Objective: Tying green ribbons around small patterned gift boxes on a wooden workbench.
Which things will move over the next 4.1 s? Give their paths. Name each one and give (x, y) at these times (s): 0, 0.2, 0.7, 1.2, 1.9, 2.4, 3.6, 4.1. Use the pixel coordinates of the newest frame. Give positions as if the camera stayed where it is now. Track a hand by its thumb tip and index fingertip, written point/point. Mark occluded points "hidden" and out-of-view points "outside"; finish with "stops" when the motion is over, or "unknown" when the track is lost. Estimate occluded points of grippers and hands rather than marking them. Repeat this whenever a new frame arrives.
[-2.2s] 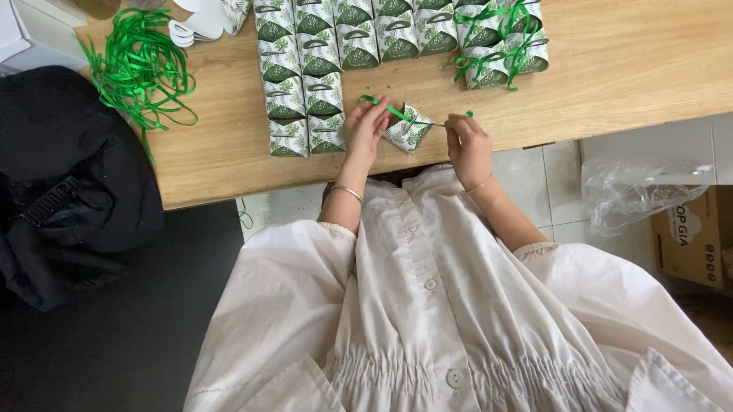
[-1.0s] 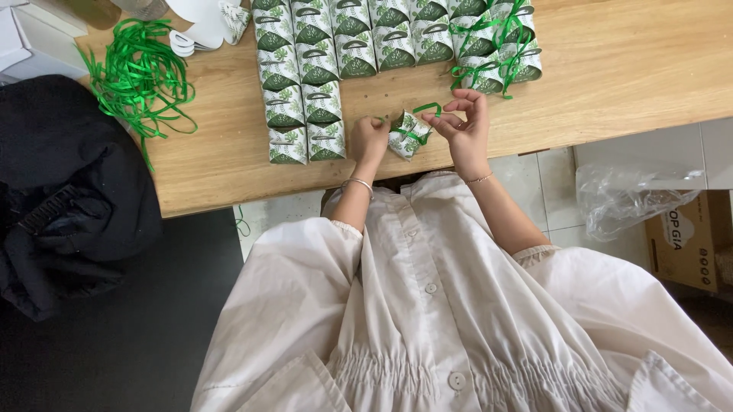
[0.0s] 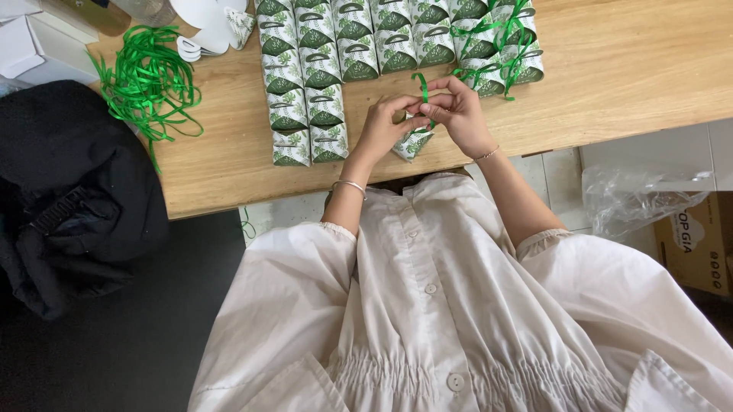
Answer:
green satin ribbon: (425, 101) (426, 104) (414, 118) (419, 109) (423, 115) (422, 127) (404, 143) (398, 146)
left hand: (428, 123)/(420, 105) (425, 116)/(415, 107) (421, 110)/(412, 109) (409, 84)/(409, 89) (431, 117)/(430, 106) (420, 115)/(416, 111) (353, 147)/(347, 140) (352, 128)/(348, 125)
right hand: (424, 105)/(425, 89) (427, 104)/(429, 89) (420, 111)/(417, 100) (425, 110)/(426, 103) (429, 116)/(439, 85) (435, 124)/(426, 105) (429, 158)/(429, 155) (447, 166)/(442, 162)

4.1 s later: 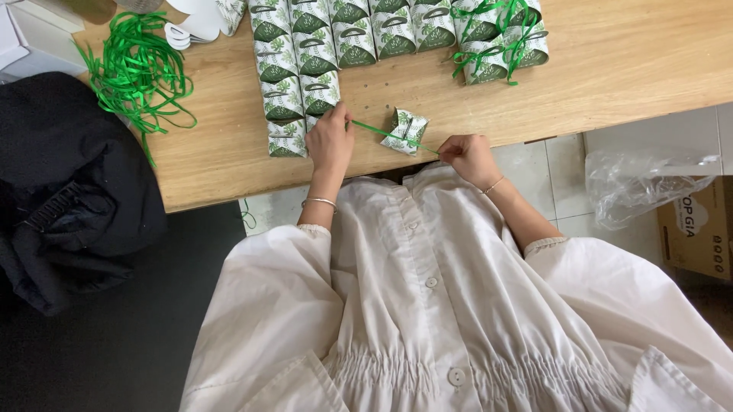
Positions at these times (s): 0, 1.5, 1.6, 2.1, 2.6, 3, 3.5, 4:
green satin ribbon: (396, 137) (411, 145) (412, 145) (407, 139) (403, 143) (402, 142) (401, 143) (400, 148)
left hand: (349, 120)/(345, 117) (391, 157)/(384, 158) (386, 156)/(383, 164) (396, 144)/(399, 140) stops
right hand: (447, 157)/(441, 153) (429, 153)/(432, 150) (428, 153)/(430, 157) (417, 146)/(414, 142) (411, 149)/(410, 143) (413, 150)/(410, 141) (408, 150)/(407, 142) (400, 154)/(400, 145)

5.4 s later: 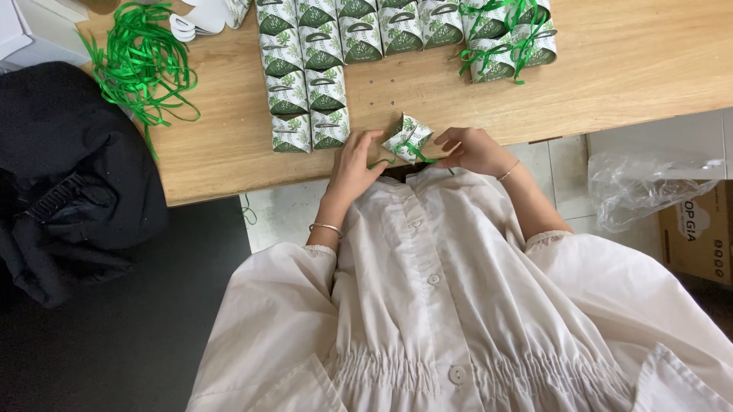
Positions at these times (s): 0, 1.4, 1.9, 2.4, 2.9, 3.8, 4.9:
green and white patterned gift box: (408, 137) (408, 111) (411, 106) (408, 111) stops
green satin ribbon: (412, 150) (409, 116) (408, 131) (413, 123) (417, 141) (406, 139) (394, 129)
left hand: (385, 161)/(379, 132) (406, 122)/(402, 101) (399, 124)/(415, 110) (401, 117)/(401, 110) (396, 115)/(400, 108) (396, 115)/(395, 111) (393, 121)/(391, 112)
right hand: (441, 165)/(437, 143) (424, 108)/(422, 116) (421, 115)/(420, 119) (416, 111)/(419, 107) (406, 117)/(409, 115) (406, 123)/(407, 116) (404, 127)/(400, 114)

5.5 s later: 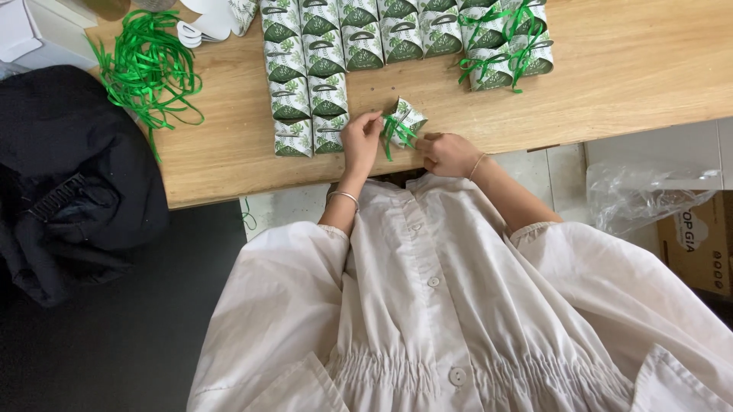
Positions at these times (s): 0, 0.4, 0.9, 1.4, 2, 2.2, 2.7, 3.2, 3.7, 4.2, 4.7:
green and white patterned gift box: (404, 122) (404, 120) (403, 113) (416, 93) stops
green satin ribbon: (397, 129) (407, 125) (403, 116) (410, 113) (410, 124) (408, 125) (409, 122) (409, 123) (415, 119) stops
left hand: (379, 119)/(380, 112) (378, 125)/(383, 117) (406, 137)/(392, 142) (410, 131)/(406, 130) (406, 158)/(410, 155) (409, 158)/(406, 156) (421, 163)/(418, 155) (404, 120)/(407, 132) (412, 126)/(416, 131) (403, 117)/(407, 126) (410, 108)/(413, 116)
right hand: (428, 160)/(415, 146) (464, 177)/(455, 164) (430, 146)/(433, 142) (420, 117)/(421, 117) (415, 141)/(416, 134) (415, 144)/(411, 146) (412, 148)/(411, 152) (414, 146)/(414, 142) (421, 138)/(422, 138) (425, 120)/(427, 106) (426, 116)/(422, 107)

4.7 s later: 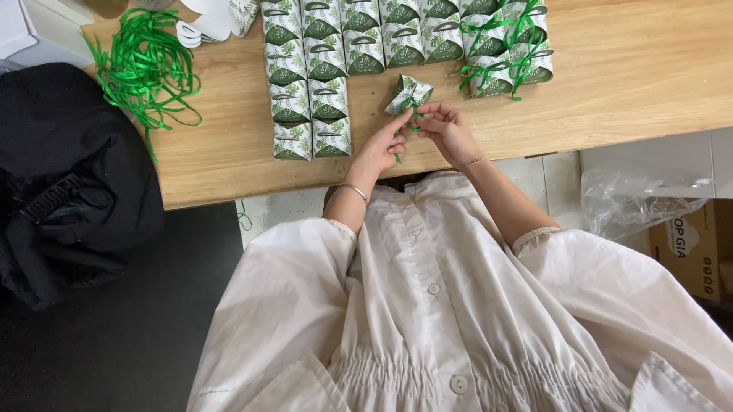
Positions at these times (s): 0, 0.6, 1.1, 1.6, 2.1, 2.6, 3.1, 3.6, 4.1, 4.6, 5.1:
green and white patterned gift box: (409, 96) (414, 100) (412, 101) (412, 100) (401, 104) (402, 105) (397, 105) stops
green satin ribbon: (412, 117) (417, 108) (412, 107) (413, 100) (405, 104) (403, 111) (394, 107) (390, 105) (395, 109) (398, 123) (401, 119)
left hand: (407, 110)/(409, 117) (397, 134)/(401, 142) (372, 130)/(380, 131) (371, 119)/(379, 118) (398, 127)/(377, 109) (377, 122)/(386, 122) (387, 114)/(387, 105) (388, 113)/(386, 103) (394, 114)/(383, 84) (392, 114)/(386, 110) (392, 115)/(391, 110)
right hand: (422, 118)/(419, 109) (447, 87)/(447, 92) (467, 64)/(469, 71) (466, 79)/(470, 82) (415, 123)/(423, 107) (418, 129)/(420, 128) (403, 118)/(404, 117) (398, 101)/(394, 98) (397, 113)/(390, 103) (397, 111)/(393, 105) (400, 101)/(401, 99)

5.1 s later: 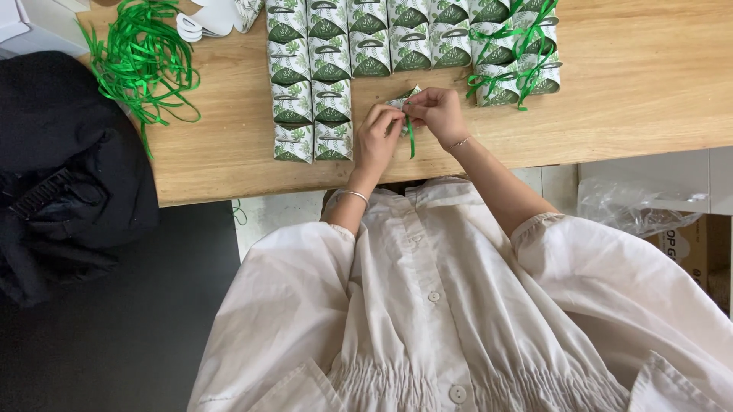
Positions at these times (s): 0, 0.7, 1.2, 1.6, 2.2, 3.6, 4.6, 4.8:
left hand: (401, 120)/(400, 115) (403, 118)/(401, 99) (408, 127)/(408, 120) (406, 132)/(407, 125) (401, 135)/(405, 130) (401, 128)/(400, 126) (401, 131)/(400, 130) (392, 130)/(391, 128)
right hand: (408, 106)/(409, 104) (414, 113)/(411, 105) (422, 118)/(417, 88) (415, 111)/(423, 96) (414, 110)/(422, 97) (411, 123)/(417, 117) (415, 111)/(414, 113) (419, 106)/(419, 108)

